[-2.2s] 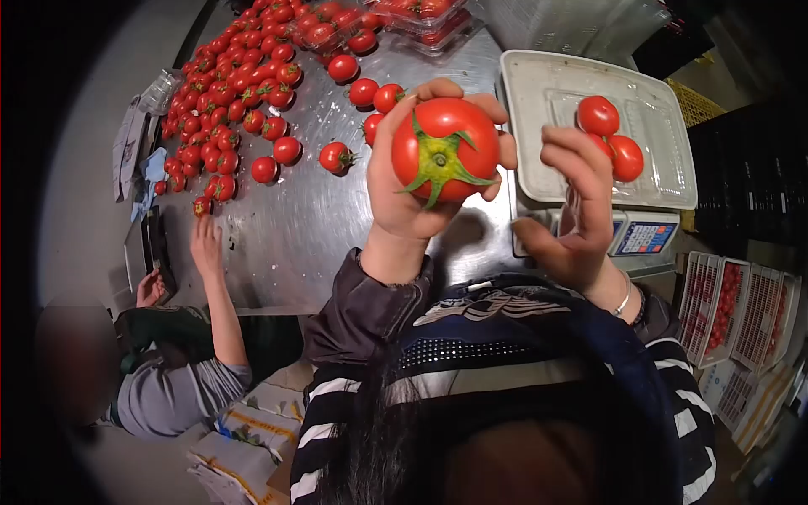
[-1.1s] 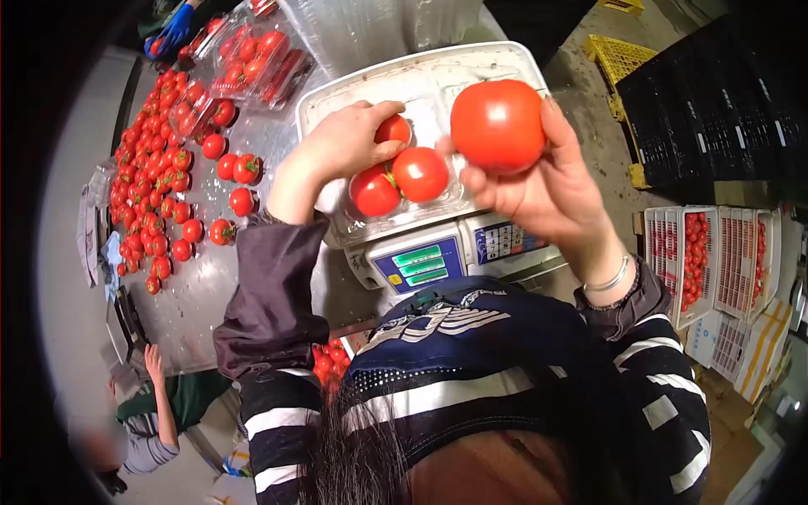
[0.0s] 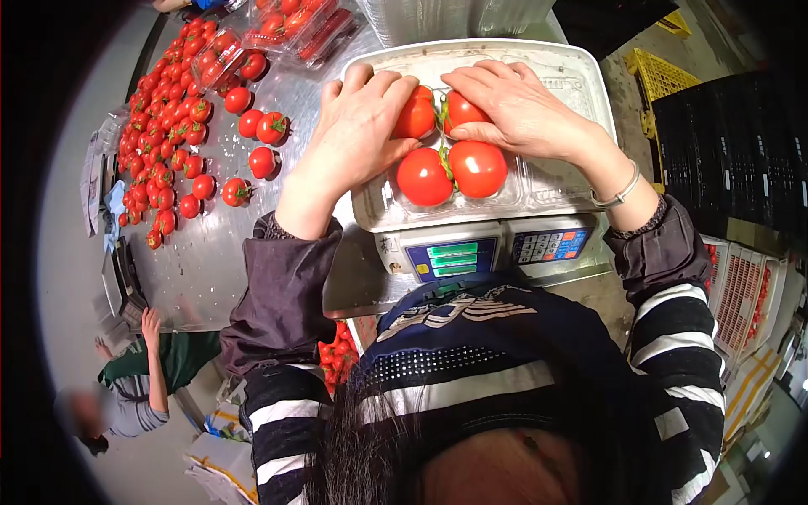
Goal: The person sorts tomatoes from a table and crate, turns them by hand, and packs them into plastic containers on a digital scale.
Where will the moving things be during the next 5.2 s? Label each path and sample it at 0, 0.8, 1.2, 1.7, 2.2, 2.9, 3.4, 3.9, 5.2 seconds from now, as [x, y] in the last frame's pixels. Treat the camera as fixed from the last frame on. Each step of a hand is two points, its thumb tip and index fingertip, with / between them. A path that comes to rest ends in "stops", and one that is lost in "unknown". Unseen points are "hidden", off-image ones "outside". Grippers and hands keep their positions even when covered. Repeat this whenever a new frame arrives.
red tomato with large green calyx: [465, 112] [507, 82] stops
red tomato: [414, 114] [449, 107] stops
clear plastic clamshell container: [449, 149] [449, 149] [453, 171] [488, 131] [487, 122] stops
left hand: [406, 135]/[409, 83] [295, 267]/[280, 255] [356, 292]/[333, 247] [383, 106]/[406, 109] [389, 77]/[389, 95] [385, 85]/[375, 83] unknown
right hand: [462, 125]/[451, 79] [649, 99]/[646, 76] [541, 77]/[540, 51] [523, 51]/[525, 59] [526, 31]/[520, 50] [524, 46]/[523, 55] [681, 70]/[674, 54] unknown

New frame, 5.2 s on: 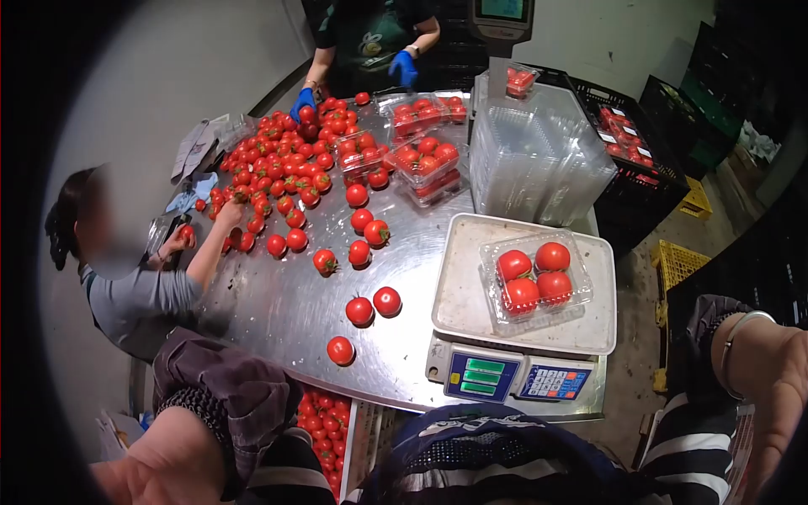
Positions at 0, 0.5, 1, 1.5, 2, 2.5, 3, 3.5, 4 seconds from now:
red tomato with large green calyx: [552, 258] [552, 258] [552, 258] [552, 258] [552, 258] [555, 262] [387, 220] [418, 208] [430, 211]
red tomato: [514, 265] [514, 265] [514, 265] [514, 265] [514, 265] [517, 265] [358, 241] [394, 224] [406, 225]
clear plastic clamshell container: [535, 278] [535, 278] [535, 278] [535, 278] [535, 278] [534, 281] [379, 241] [413, 224] [426, 227]
left hand: [173, 409]/[147, 387] [324, 200]/[314, 170] [345, 163]/[335, 171] [344, 140]/[346, 146] [359, 169]/[360, 168] [502, 279]/[495, 254] [347, 239]/[357, 225] [390, 220]/[387, 219] [373, 219]/[375, 222]

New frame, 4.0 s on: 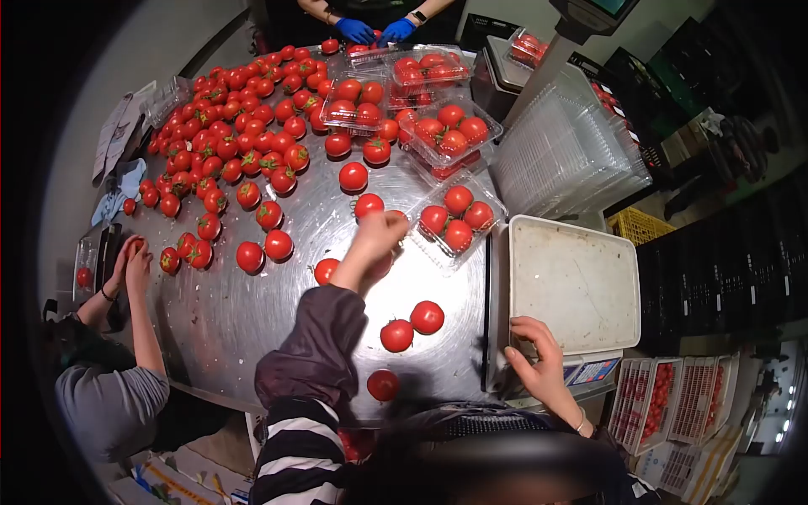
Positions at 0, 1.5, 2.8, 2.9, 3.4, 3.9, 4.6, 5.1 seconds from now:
clear plastic clamshell container: hidden hidden hidden hidden hidden [599, 145] [686, 132] [606, 290]
orange-red tomato with stem: hidden [368, 110] [362, 193] stops
left hand: [410, 222]/[404, 222] [407, 126]/[402, 118] [358, 168]/[351, 166] [353, 138]/[348, 144] [378, 133]/[370, 124] [460, 267]/[476, 235] [593, 265]/[588, 224] [584, 295]/[573, 283]
right hand: [509, 349]/[514, 327] [445, 152]/[436, 120] [452, 165]/[444, 119] [449, 165]/[439, 118] [575, 127]/[589, 106] [576, 142]/[579, 150] [733, 193]/[727, 194] [650, 349]/[668, 327]

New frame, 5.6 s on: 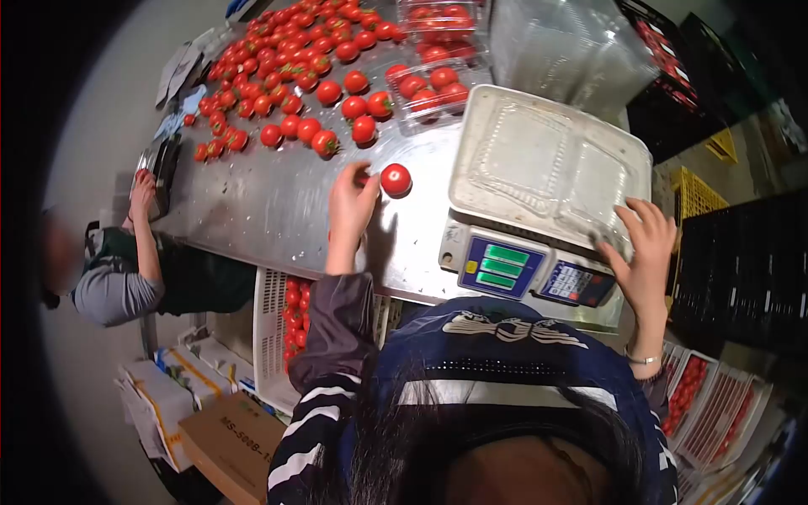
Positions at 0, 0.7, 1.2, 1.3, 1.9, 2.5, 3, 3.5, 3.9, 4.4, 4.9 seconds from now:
clear plastic clamshell container: [555, 168] [555, 168] [555, 168] [555, 168] [555, 168] [555, 168] [555, 168] [626, 184] [611, 177] [516, 170] [525, 154]
orange-red tomato with stem: [356, 82] [356, 82] [356, 80] [361, 79] [290, 157] [325, 187] [454, 170] [588, 164] [621, 210] [567, 186] [564, 197]
deep red tomato with calyx: [364, 130] [361, 130] [367, 135] [380, 142] [372, 159] [405, 186] [585, 187] [636, 231] [698, 229] [604, 205] [613, 221]
left hand: [378, 178]/[367, 163] [347, 211]/[340, 187] [361, 83]/[363, 67] [365, 87]/[366, 69] [276, 140]/[302, 141] [283, 165]/[340, 159] [412, 131]/[473, 143] [612, 174]/[598, 147] [621, 224]/[630, 194] [573, 205]/[565, 173] [559, 229]/[575, 183]
right hand: [616, 233]/[626, 215] [344, 139]/[346, 123] [336, 107]/[346, 114] [362, 113]/[364, 123] [371, 126]/[331, 142] [424, 155]/[372, 171] [636, 182]/[572, 161] [670, 225]/[654, 204] [721, 229]/[710, 207] [625, 203]/[619, 183] [594, 232]/[668, 201]

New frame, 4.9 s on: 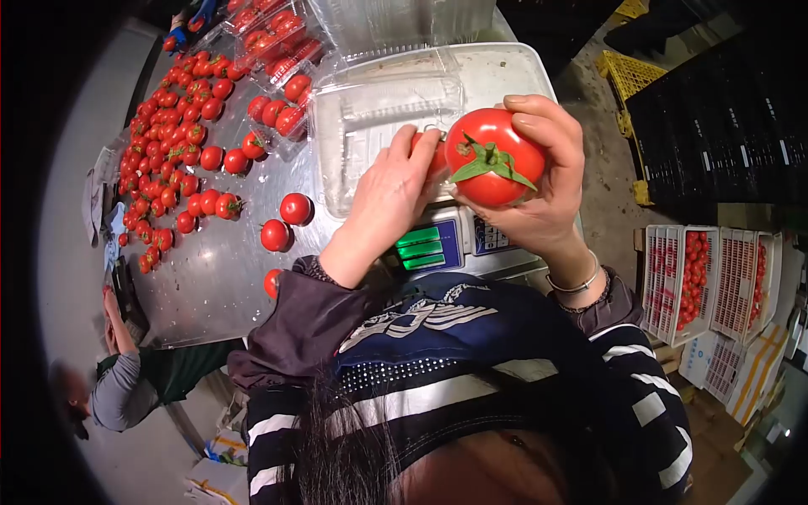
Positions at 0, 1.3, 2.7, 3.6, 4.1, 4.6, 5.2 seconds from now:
clear plastic clamshell container: [385, 126] [371, 149] [371, 149] [406, 113] [440, 126] [445, 140] [427, 139]
orange-red tomato with stem: [433, 154] [422, 161] [422, 161] [396, 156] [416, 159] [384, 155] [397, 153]
deep red tomato with calyx: [494, 158] [249, 359] hidden hidden hidden hidden hidden
red tomato: [275, 284] [275, 284] [390, 145] [422, 121] [446, 155] [429, 152] [425, 153]
left hand: [444, 191]/[435, 134] [251, 357]/[241, 353] [292, 223]/[306, 196] [402, 176]/[393, 126] [412, 188]/[415, 137] [298, 215]/[276, 185] [406, 172]/[397, 130]
right hand: [454, 192]/[518, 112] [269, 260]/[240, 247] [372, 186]/[414, 92] [431, 148]/[417, 104] [449, 185]/[436, 122] [556, 169]/[574, 135] [421, 171]/[413, 128]

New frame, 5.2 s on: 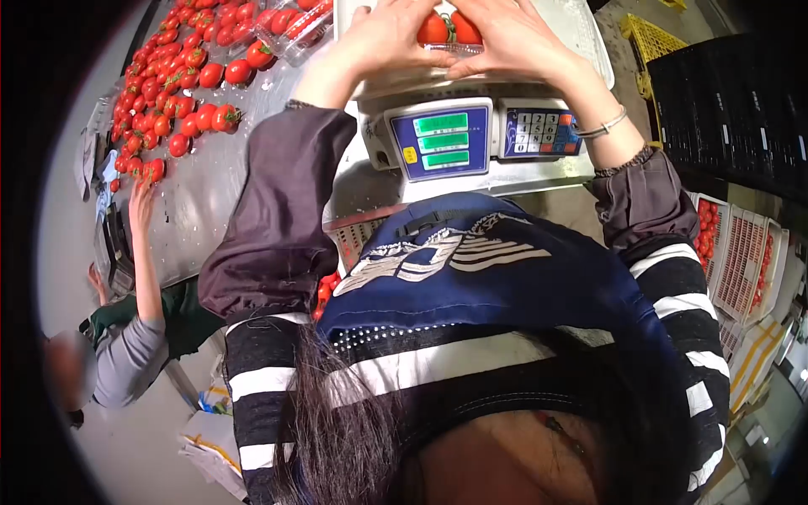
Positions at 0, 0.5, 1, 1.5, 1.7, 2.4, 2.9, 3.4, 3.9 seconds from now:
red tomato with green calyx: [226, 119] [226, 119] [226, 119] [226, 119] [217, 114] [186, 177] [175, 162] [266, 68] outside
red tomato with stem: [237, 72] [237, 72] [236, 68] [227, 119] [222, 133] [232, 138] [212, 121] [363, 44] outside
red tomato: [279, 144] [279, 144] [264, 152] [258, 117] [270, 100] stops
left hand: [444, 43]/[437, 2] [331, 74]/[308, 39] [235, 75]/[228, 62] [203, 120]/[214, 116] [203, 116]/[198, 103] [147, 192]/[160, 175] [120, 199]/[146, 158] [199, 79]/[268, 34] outside
right hand: [462, 42]/[456, 1] [428, 38]/outside [229, 195]/[210, 174] [210, 134]/[214, 111] [232, 115]/[239, 100] [228, 161]/[218, 146] [205, 82]/[177, 137] outside/[328, 29] outside

